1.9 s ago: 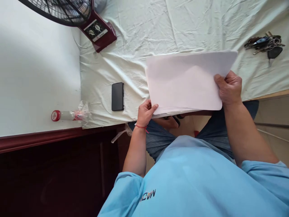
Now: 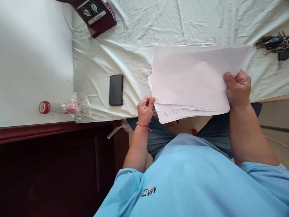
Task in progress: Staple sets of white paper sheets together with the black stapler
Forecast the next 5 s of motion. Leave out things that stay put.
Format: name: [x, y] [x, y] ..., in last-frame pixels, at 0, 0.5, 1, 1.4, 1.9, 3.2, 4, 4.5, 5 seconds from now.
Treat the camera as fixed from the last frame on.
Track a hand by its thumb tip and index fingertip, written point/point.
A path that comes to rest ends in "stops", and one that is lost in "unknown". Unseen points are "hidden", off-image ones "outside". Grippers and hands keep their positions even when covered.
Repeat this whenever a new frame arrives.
stack of white paper sheets: [194, 81] [197, 69] [196, 69] [188, 88] [185, 72] [201, 81] [193, 90] [200, 97] [205, 95]
left hand: [155, 97]/[154, 104] [151, 88]/[147, 88] [155, 86]/[149, 81] [156, 91]/[153, 86] [145, 71]/[144, 71] [158, 95]/[153, 100] [158, 91]/[156, 100] [158, 86]/[157, 91] [159, 83]/[160, 83]
right hand: [224, 75]/[223, 69] [219, 70]/[220, 61] [215, 73]/[219, 62] [214, 73]/[214, 68] [207, 72]/[208, 60] [209, 63]/[210, 68] [216, 78]/[215, 81] [219, 84]/[218, 86] [228, 85]/[225, 85]

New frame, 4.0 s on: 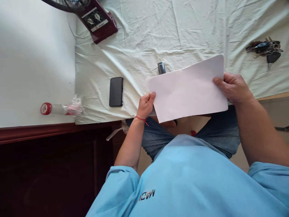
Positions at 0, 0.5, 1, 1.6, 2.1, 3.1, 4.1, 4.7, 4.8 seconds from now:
stack of white paper sheets: [190, 90] [196, 98] [202, 96] [203, 96] [212, 99] [205, 102] [192, 87] stops
left hand: [156, 92]/[155, 101] [157, 88]/[156, 92] [158, 85]/[159, 85] [158, 91]/[165, 79] [124, 98]/[106, 92] [139, 101]/[133, 97] [160, 100]/[154, 105] [158, 99]/[152, 107] [157, 98]/[151, 109]
right hand: [211, 80]/[210, 82] [214, 85]/[214, 87] [222, 86]/[220, 86] [223, 86]/[220, 85] [233, 86]/[230, 84] [225, 89]/[222, 88] [218, 77]/[222, 80] [219, 77]/[223, 84] [219, 76]/[224, 85]

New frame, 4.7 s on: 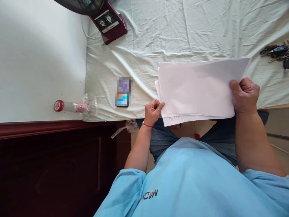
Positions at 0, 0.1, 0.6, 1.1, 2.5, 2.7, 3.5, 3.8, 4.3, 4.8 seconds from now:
stack of white paper sheets: [200, 90] [200, 90] [201, 88] [201, 88] [196, 69] [200, 63] [195, 73] [198, 64] [200, 77] [202, 78]
left hand: [165, 102]/[158, 110] [164, 101]/[156, 111] [165, 102]/[158, 110] [162, 100]/[159, 109] [155, 87]/[153, 85] [152, 84]/[147, 75] [162, 97]/[159, 92] [164, 99]/[160, 92] [167, 101]/[163, 92] [164, 96]/[164, 94]
right hand: [229, 82]/[233, 89] [230, 82]/[234, 90] [232, 81]/[237, 90] [232, 82]/[235, 89] [230, 75]/[236, 64] [242, 65]/[248, 52] [217, 85]/[224, 75] [220, 83]/[227, 72] [215, 84]/[227, 66] [217, 82]/[226, 72]

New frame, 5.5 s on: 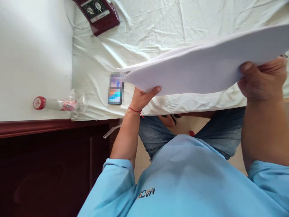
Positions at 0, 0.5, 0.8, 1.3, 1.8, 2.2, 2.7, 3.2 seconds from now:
stack of white paper sheets: [201, 69] [201, 72] [196, 69] [204, 95] [201, 100] [202, 101] [199, 99] [195, 102]
left hand: [160, 90]/[158, 81] [160, 88]/[159, 84] [164, 91]/[166, 89] [163, 85]/[160, 90] [163, 89]/[166, 89] [163, 91]/[166, 92] [168, 93]/[164, 92] [166, 95]/[168, 102]
right hand: [239, 71]/[240, 64] [224, 72]/[233, 54] [231, 60]/[229, 56] [228, 82]/[228, 80] [225, 87]/[226, 86] [223, 86]/[226, 86] [224, 87]/[226, 85] [217, 93]/[217, 90]

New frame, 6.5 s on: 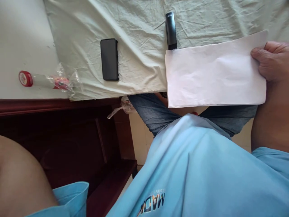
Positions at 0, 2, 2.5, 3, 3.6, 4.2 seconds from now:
stack of white paper sheets: hidden hidden hidden [221, 83] [205, 61] [205, 52]

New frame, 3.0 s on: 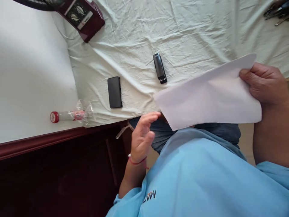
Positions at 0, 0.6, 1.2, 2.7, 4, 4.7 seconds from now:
stack of white paper sheets: [212, 98] [192, 83] [189, 77] [191, 65] [191, 69] [189, 68]
right hand: [235, 70]/[233, 72] [216, 61]/[216, 67] [222, 52]/[221, 56] unknown

